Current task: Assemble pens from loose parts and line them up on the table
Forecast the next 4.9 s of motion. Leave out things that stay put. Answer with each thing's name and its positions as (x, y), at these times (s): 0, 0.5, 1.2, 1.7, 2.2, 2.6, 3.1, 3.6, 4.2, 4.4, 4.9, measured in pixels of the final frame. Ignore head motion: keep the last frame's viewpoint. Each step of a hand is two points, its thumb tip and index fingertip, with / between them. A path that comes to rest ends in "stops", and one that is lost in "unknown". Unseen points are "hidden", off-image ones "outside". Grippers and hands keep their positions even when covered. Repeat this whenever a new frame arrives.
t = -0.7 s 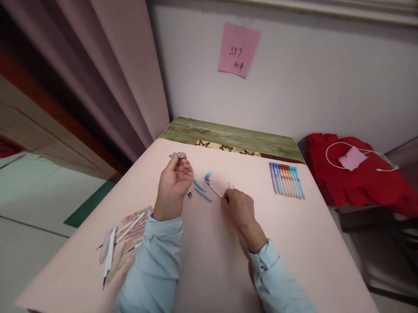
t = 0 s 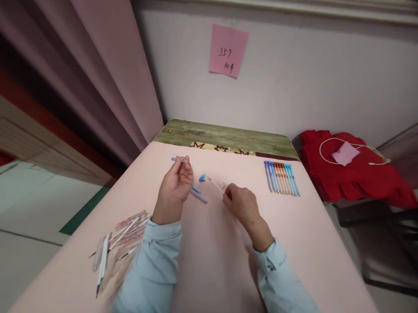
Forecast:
blue pen top section: (178, 159) (230, 175) (201, 162) (200, 162) (204, 163) (209, 165) (218, 166) (213, 167) (218, 172) (217, 170) (214, 170)
white ink refill: (217, 187) (247, 190) (212, 166) (212, 167) (216, 167) (219, 168) (230, 169) (227, 175) hidden hidden hidden
pale blue pen barrel: (238, 209) (238, 209) (231, 209) (229, 197) (231, 196) (231, 194) (233, 188) (235, 184) (242, 182) (242, 181) (238, 179)
left hand: (180, 159)/(181, 158) (232, 178)/(234, 177) (206, 164)/(208, 161) (205, 164)/(206, 161) (210, 165)/(211, 163) (214, 167)/(216, 166) (222, 171)/(226, 169) (217, 168)/(219, 168) (225, 172)/(225, 173) (225, 171)/(226, 172) (223, 171)/(221, 172)
right hand: (229, 195)/(227, 196) (258, 176)/(256, 180) (237, 210)/(237, 205) (228, 198)/(227, 197) (228, 198)/(228, 197) (229, 195)/(229, 195) (231, 188)/(230, 187) (233, 187)/(233, 188) (237, 182)/(237, 181) (237, 179)/(238, 182) (234, 180)/(238, 176)

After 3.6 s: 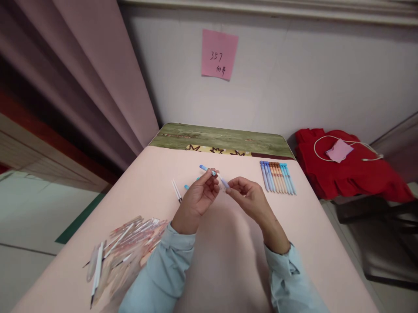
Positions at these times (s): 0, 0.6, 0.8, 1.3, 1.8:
left hand: (211, 171)/(213, 171) (219, 174)/(220, 176) (219, 174)/(220, 174) (217, 174)/(215, 174) (214, 171)/(213, 171)
right hand: (227, 190)/(228, 190) (231, 185)/(231, 183) (230, 182)/(232, 184) (228, 183)/(232, 178) (230, 181)/(233, 180)

